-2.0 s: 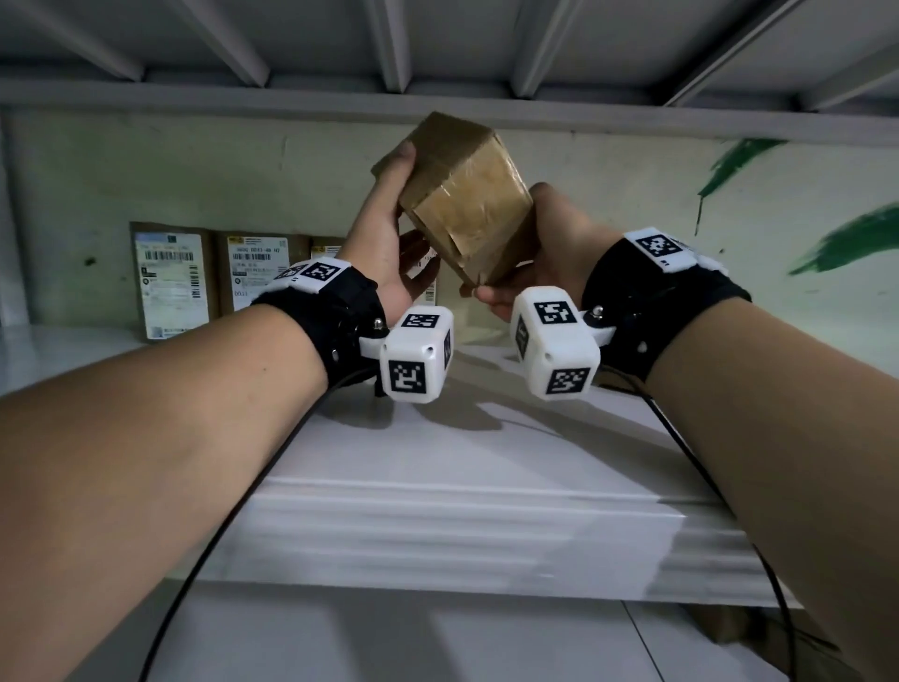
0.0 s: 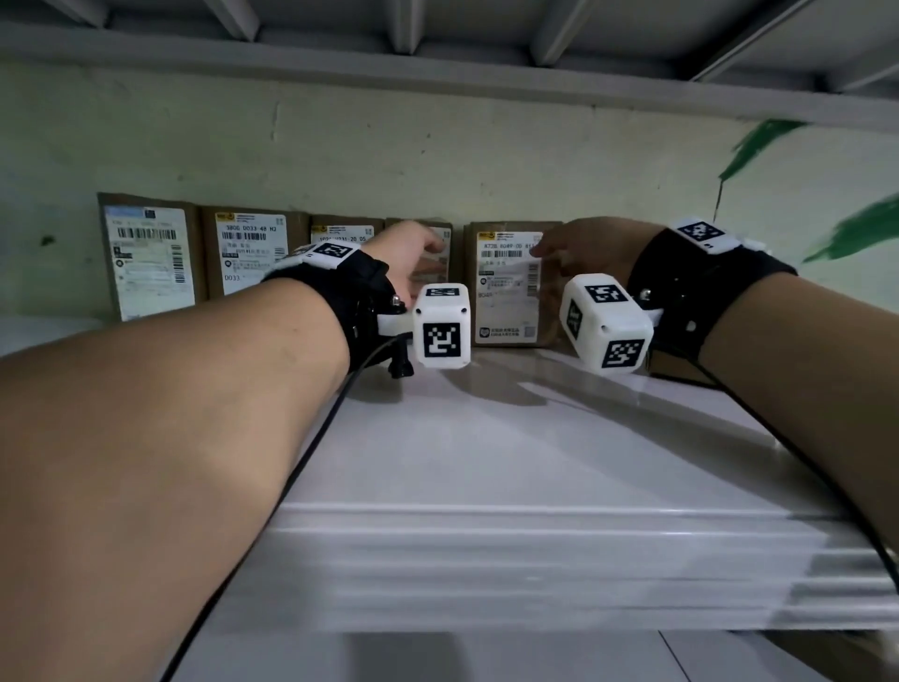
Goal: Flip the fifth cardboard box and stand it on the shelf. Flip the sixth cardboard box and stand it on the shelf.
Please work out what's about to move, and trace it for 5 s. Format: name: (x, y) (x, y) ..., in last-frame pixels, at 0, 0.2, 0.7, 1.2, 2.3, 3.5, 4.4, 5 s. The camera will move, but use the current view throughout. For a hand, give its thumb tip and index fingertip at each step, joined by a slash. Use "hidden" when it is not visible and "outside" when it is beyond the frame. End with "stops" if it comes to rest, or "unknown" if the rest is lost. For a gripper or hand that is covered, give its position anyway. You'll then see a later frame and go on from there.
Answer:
cardboard box with white label: (510, 283) (499, 283) (499, 264) stops
wide cardboard box with white label: hidden hidden hidden hidden (643, 255) (681, 315) (654, 287) (586, 187)
left hand: (441, 252)/(445, 255) (426, 239)/(430, 242) (426, 237)/(426, 239) (431, 235)/(431, 240) (490, 251)/(492, 288) (645, 258)/(622, 304) (636, 251)/(619, 293) (596, 193)/(576, 212)
right hand: (532, 259)/(534, 267) (513, 260)/(521, 264) (506, 268)/(527, 276) (511, 285)/(526, 294) (529, 290)/(526, 300) (696, 253)/(690, 278) (675, 203)/(632, 246) (683, 188)/(618, 214)

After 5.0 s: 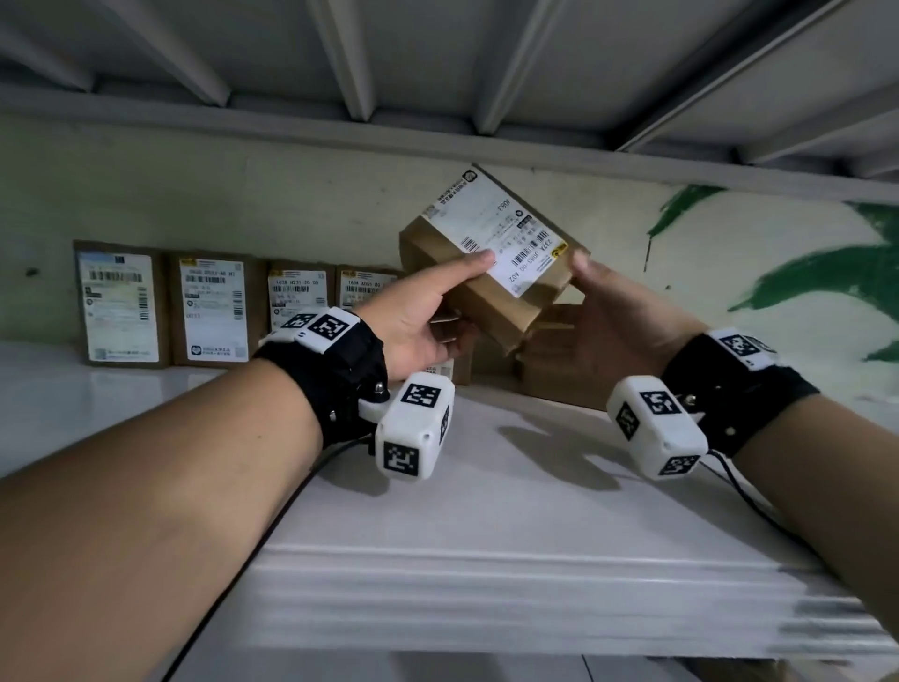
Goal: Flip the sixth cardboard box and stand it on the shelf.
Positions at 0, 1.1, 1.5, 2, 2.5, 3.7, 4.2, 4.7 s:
wide cardboard box with white label: (493, 256) (507, 268) (514, 303) (514, 296) (516, 294) (554, 313) (536, 337) (516, 331)
left hand: (496, 264)/(485, 277) (471, 234)/(462, 257) (492, 275)/(495, 299) (492, 265)/(500, 293) (494, 271)/(493, 289) (455, 309)/(447, 318) (458, 331)/(448, 309) (459, 314)/(456, 317)
right hand: (560, 267)/(525, 278) (538, 280)/(529, 304) (555, 256)/(515, 332) (558, 254)/(498, 302) (518, 304)/(497, 320) (555, 339)/(549, 324) (553, 333)/(565, 350) (507, 330)/(514, 342)

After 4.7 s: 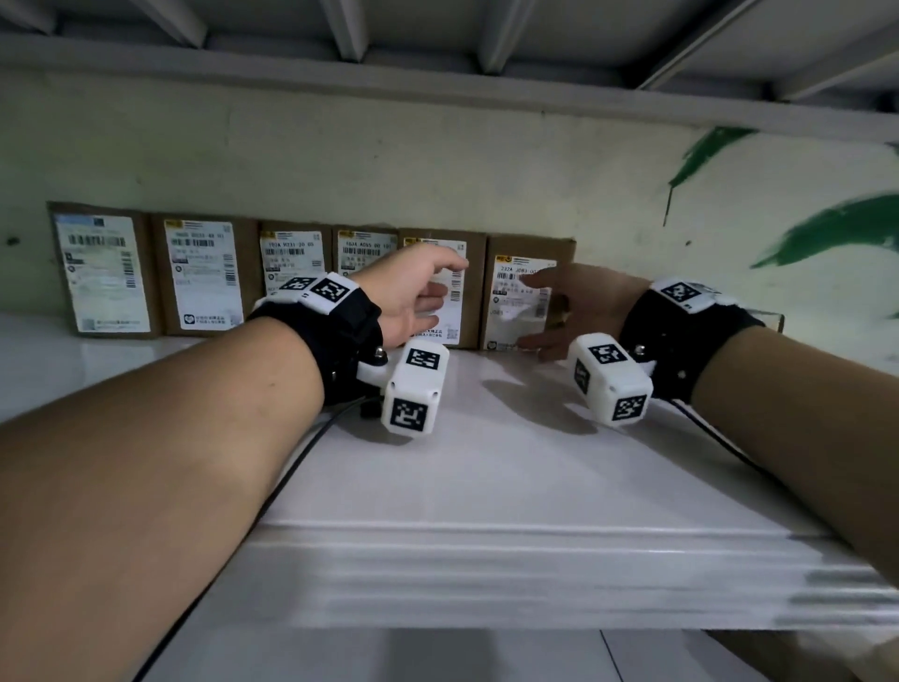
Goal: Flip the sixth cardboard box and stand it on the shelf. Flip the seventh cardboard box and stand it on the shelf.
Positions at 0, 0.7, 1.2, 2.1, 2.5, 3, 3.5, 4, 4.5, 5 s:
narrow cardboard box with white label: hidden hidden hidden (667, 284) (620, 284) (608, 223) (647, 232) (653, 256) (622, 278) (630, 302)
left hand: (466, 274)/(464, 277) (465, 267)/(457, 284) (454, 246)/(455, 259) (666, 231)/(642, 271) (618, 230)/(608, 273) (596, 238)/(586, 246) (600, 226)/(602, 261) (555, 238)/(530, 281) stops
right hand: (517, 290)/(525, 304) (545, 290)/(542, 312) (580, 250)/(573, 258) (688, 237)/(683, 271) (641, 259)/(635, 265) (624, 302)/(602, 307) (654, 218)/(633, 248) (673, 230)/(638, 248) (637, 262)/(607, 278) (640, 302)/(634, 321)

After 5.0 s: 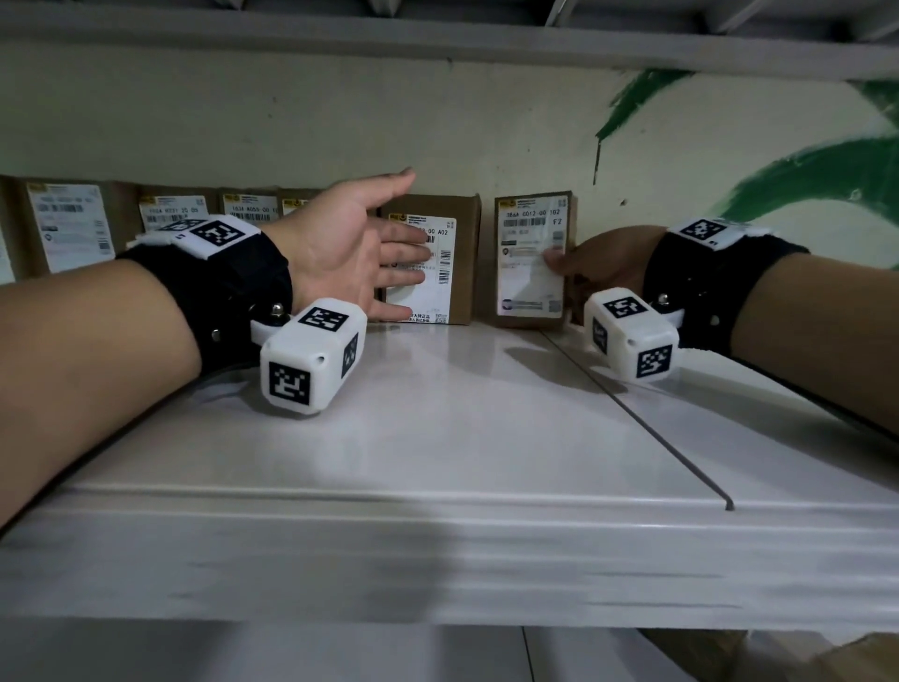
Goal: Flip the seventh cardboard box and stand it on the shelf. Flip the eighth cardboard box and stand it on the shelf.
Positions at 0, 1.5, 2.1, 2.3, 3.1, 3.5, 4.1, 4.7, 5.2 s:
narrow cardboard box with white label: (534, 260) (572, 184) stops
small cardboard box with white label: (559, 291) (559, 291) (559, 291) (559, 291) (636, 263) (693, 175) (642, 153) (652, 119) (663, 140)
left hand: (423, 184)/(427, 247) (504, 150)/(546, 231) (486, 192)/(507, 267) (485, 198)/(515, 276) (461, 196)/(510, 265) (516, 195)/(538, 258) (582, 234)/(578, 242) (552, 215)/(537, 186) (497, 220)/(510, 216)
right hand: (549, 261)/(541, 283) (588, 214)/(564, 250) (590, 187)/(552, 274) (612, 221)/(619, 235) (618, 277)/(627, 292) (687, 187)/(671, 205) (614, 222)/(590, 219) (585, 177)/(578, 205) (630, 163)/(586, 229)

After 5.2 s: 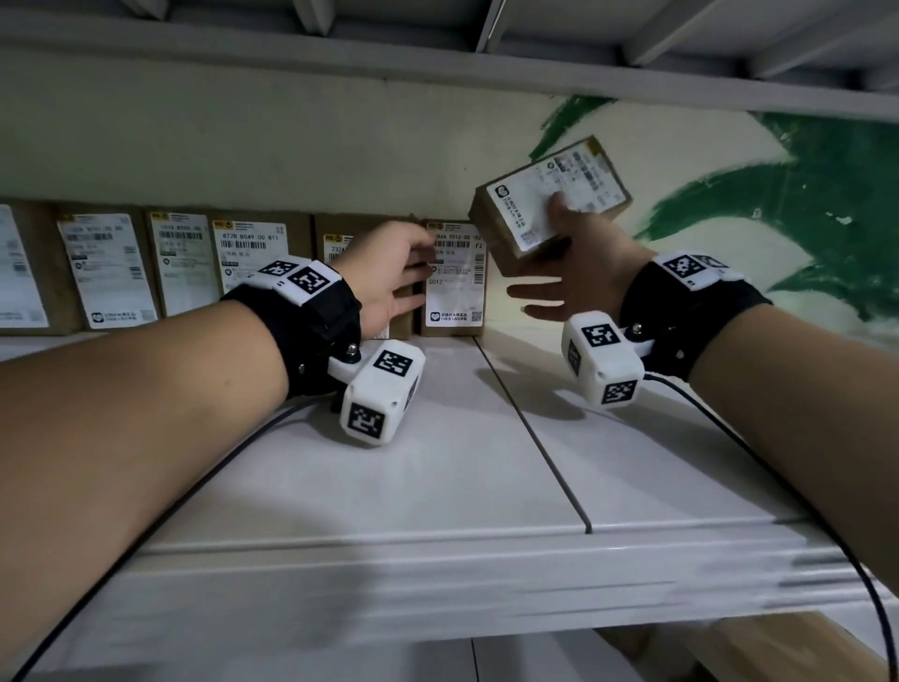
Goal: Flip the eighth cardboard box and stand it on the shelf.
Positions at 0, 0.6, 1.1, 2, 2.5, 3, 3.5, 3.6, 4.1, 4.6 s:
small cardboard box with white label: (551, 204) (499, 221) (496, 181) (576, 202) (526, 277) (525, 277) (524, 276) (526, 276) (521, 275) (518, 276)
left hand: (431, 244)/(443, 240) (399, 245)/(406, 244) (442, 179)/(457, 214) (511, 178)/(496, 185) (494, 217)/(496, 220) (475, 229)/(499, 237) (472, 219)/(501, 221) (470, 224)/(498, 226) (478, 234)/(485, 229) (477, 227)/(480, 230)
right hand: (550, 195)/(515, 251) (515, 200)/(476, 251) (504, 202)/(501, 205) (575, 199)/(572, 204) (536, 281)/(539, 280) (508, 273)/(513, 269) (515, 275)/(522, 260) (518, 275)/(520, 260) (515, 278)/(516, 277) (504, 286)/(503, 279)

